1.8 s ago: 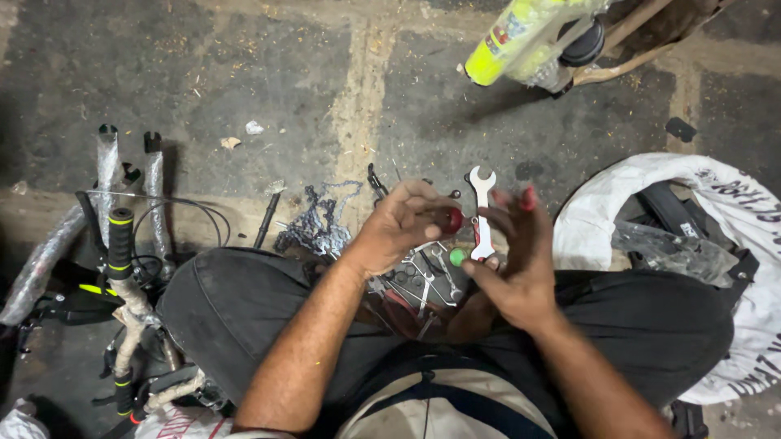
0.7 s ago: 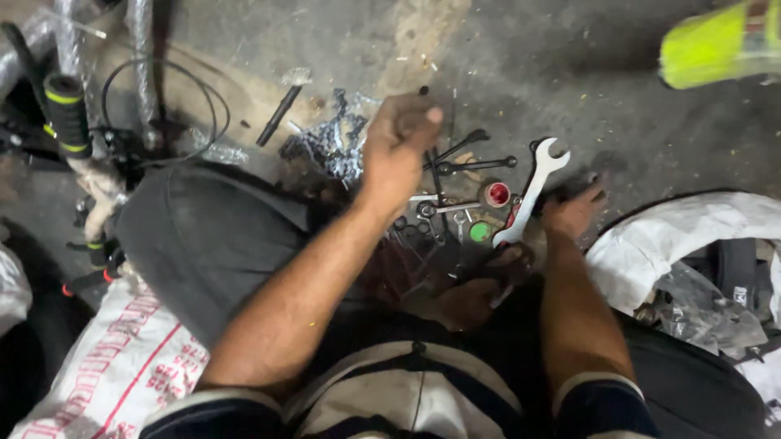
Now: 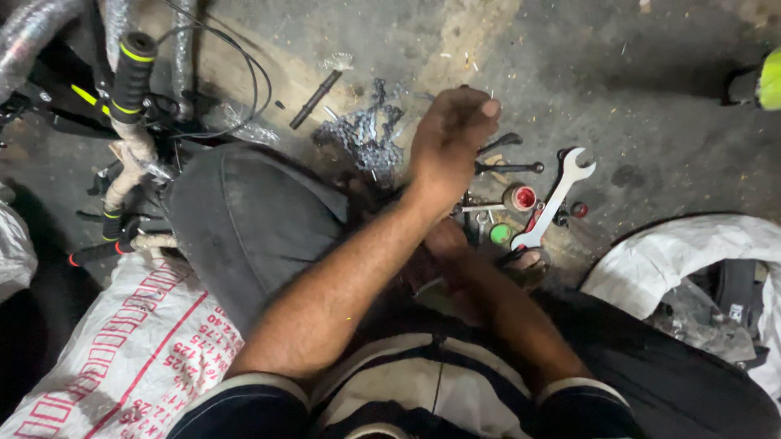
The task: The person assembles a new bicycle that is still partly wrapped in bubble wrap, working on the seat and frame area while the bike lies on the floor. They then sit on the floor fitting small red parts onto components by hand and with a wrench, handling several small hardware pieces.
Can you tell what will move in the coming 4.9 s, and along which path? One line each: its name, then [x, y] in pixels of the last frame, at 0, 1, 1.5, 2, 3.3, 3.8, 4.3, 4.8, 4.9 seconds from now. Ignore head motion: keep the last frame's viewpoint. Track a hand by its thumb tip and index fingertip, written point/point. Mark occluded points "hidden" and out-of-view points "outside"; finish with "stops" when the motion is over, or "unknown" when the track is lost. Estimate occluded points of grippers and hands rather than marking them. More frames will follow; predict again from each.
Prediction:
small black bearing cup with red grease: hidden [525, 203] [522, 197] [529, 220] [534, 208] [529, 213] [533, 225] [530, 237] [531, 237]
left hand: [492, 113]/[485, 106] [529, 188]/[540, 190] [509, 226]/[541, 182] [506, 229]/[535, 211] [510, 225]/[535, 192] [509, 228]/[535, 199] [509, 238]/[537, 216] stops
right hand: [420, 235]/[409, 195] [515, 236]/[545, 239] [539, 279]/[682, 240] [494, 269]/[619, 250] [490, 270]/[570, 215] [534, 267]/[550, 234] [539, 268]/[561, 243] [520, 271]/[549, 234] [516, 279]/[579, 240]

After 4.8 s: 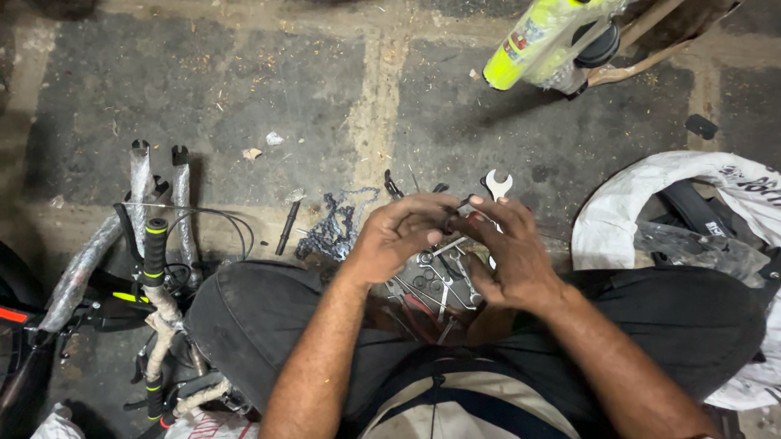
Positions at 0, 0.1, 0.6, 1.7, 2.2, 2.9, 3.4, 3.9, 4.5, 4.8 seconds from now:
small black bearing cup with red grease: [448, 224] [449, 224] [444, 218] [433, 208] [446, 224] [446, 210] [444, 207] [427, 213] [391, 198] [374, 194]
left hand: [437, 236]/[444, 213] [436, 238]/[443, 210] [437, 238]/[435, 210] [435, 233]/[426, 207] [443, 241]/[446, 210] [444, 233]/[439, 206] [435, 227]/[430, 203] [420, 230]/[420, 200] [384, 220]/[380, 187] [373, 209]/[363, 184]
right hand: [472, 260]/[464, 219] [468, 265]/[477, 208] [451, 280]/[468, 223] [459, 278]/[470, 221] [488, 258]/[460, 231] [474, 279]/[464, 217] [451, 271]/[455, 219] [449, 259]/[450, 209] [487, 200]/[496, 164] [465, 240]/[466, 222]

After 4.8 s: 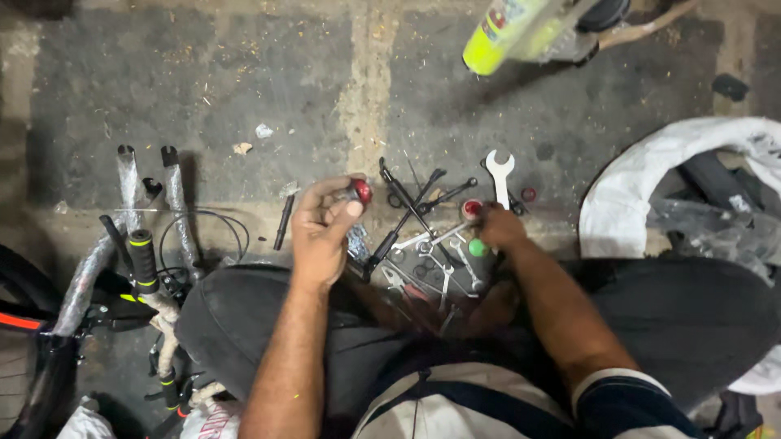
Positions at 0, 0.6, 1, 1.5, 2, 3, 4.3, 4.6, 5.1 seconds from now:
small black bearing cup with red grease: [359, 191] [374, 172] [369, 164] [368, 165] [386, 181] [401, 194] [407, 208] [421, 215] hidden
left hand: [357, 208]/[346, 181] [371, 186]/[363, 165] [371, 178]/[358, 152] [358, 188]/[357, 155] [376, 207]/[373, 167] [390, 221]/[393, 180] [384, 223]/[385, 183] [395, 208]/[388, 173] [368, 197]/[361, 183]
right hand: [466, 225]/[468, 207] [462, 210]/[460, 196] [452, 196]/[452, 165] [422, 208]/[423, 161] [415, 223]/[395, 179] [425, 249]/[428, 184] [423, 242]/[455, 182] [420, 233]/[444, 172] [529, 200]/[571, 173]

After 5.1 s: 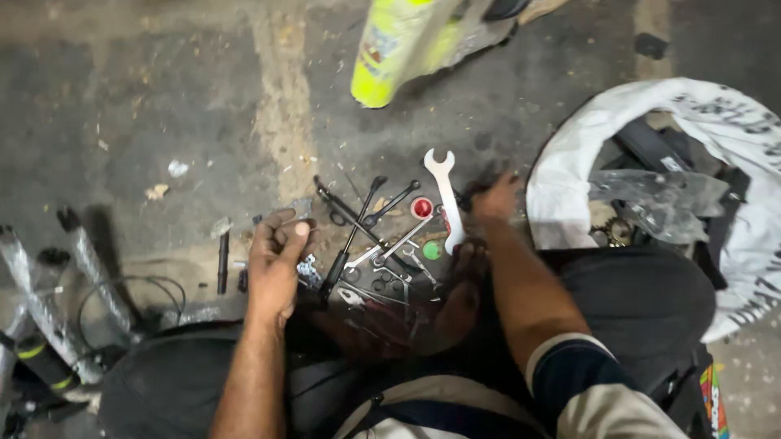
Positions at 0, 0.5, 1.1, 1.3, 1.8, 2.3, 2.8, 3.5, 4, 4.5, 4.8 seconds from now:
small black bearing cup with red grease: hidden hidden hidden hidden [346, 213] [336, 241] [341, 257] [337, 236] [344, 236] [324, 243] [336, 241]
left hand: [302, 230]/[293, 214] [305, 214]/[294, 203] [304, 214]/[294, 202] [309, 210]/[298, 199] [337, 243]/[318, 205] [357, 256]/[336, 224] [357, 268]/[340, 235] [338, 258]/[330, 220] [341, 258]/[337, 219] [327, 265]/[317, 230] [336, 263]/[322, 228]
right hand: [476, 191]/[512, 157] [460, 183]/[482, 138] [380, 295]/[348, 281] [374, 303]/[345, 290] [367, 209]/[367, 149] [381, 263]/[410, 208] [373, 293]/[381, 217] [365, 291]/[356, 255] [379, 285]/[377, 249] [378, 307]/[383, 217] [360, 305]/[346, 225]

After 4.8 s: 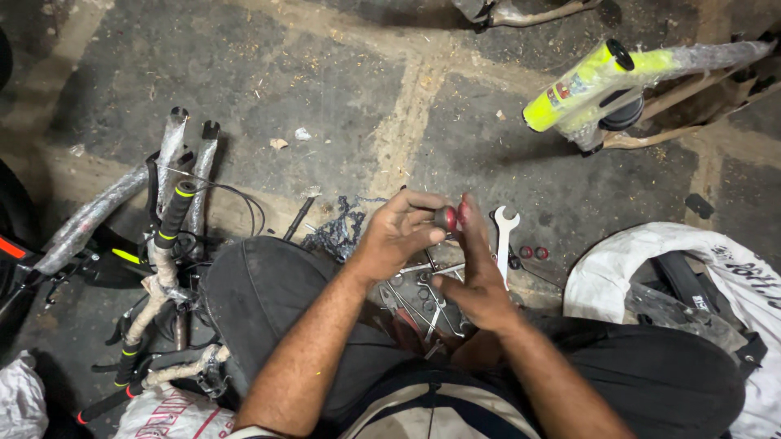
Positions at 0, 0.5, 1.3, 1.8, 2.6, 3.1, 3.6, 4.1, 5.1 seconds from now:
right hand: [435, 281]/[464, 206] [456, 268]/[454, 227] [465, 285]/[491, 208] [444, 287]/[480, 208] [478, 263]/[454, 233] [461, 261]/[453, 216] [488, 267]/[470, 244] [457, 286]/[465, 227] [460, 285]/[482, 233]

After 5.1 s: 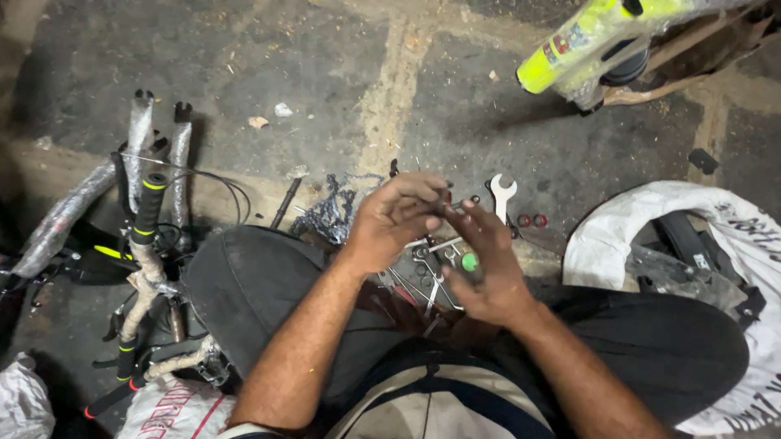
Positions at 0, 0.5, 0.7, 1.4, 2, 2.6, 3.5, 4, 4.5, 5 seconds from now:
small black bearing cup with red grease: [441, 207] [427, 184] [424, 181] [425, 180] [436, 178] [443, 193] [441, 197] [435, 189] [428, 188] [418, 195]
left hand: [433, 219]/[430, 195] [418, 196]/[418, 172] [417, 192]/[415, 171] [418, 194]/[416, 170] [430, 193]/[436, 164] [433, 202]/[445, 174] [432, 212]/[434, 189] [427, 207]/[434, 177] [412, 183]/[430, 169] [408, 173]/[423, 192]
right hand: [455, 263]/[476, 209] [478, 233]/[485, 209] [471, 231]/[472, 210] [468, 231]/[476, 214] [467, 203]/[462, 174] [464, 226]/[474, 182] [455, 243]/[475, 196] [491, 254]/[482, 184] [471, 257]/[511, 170] [448, 247]/[439, 221]

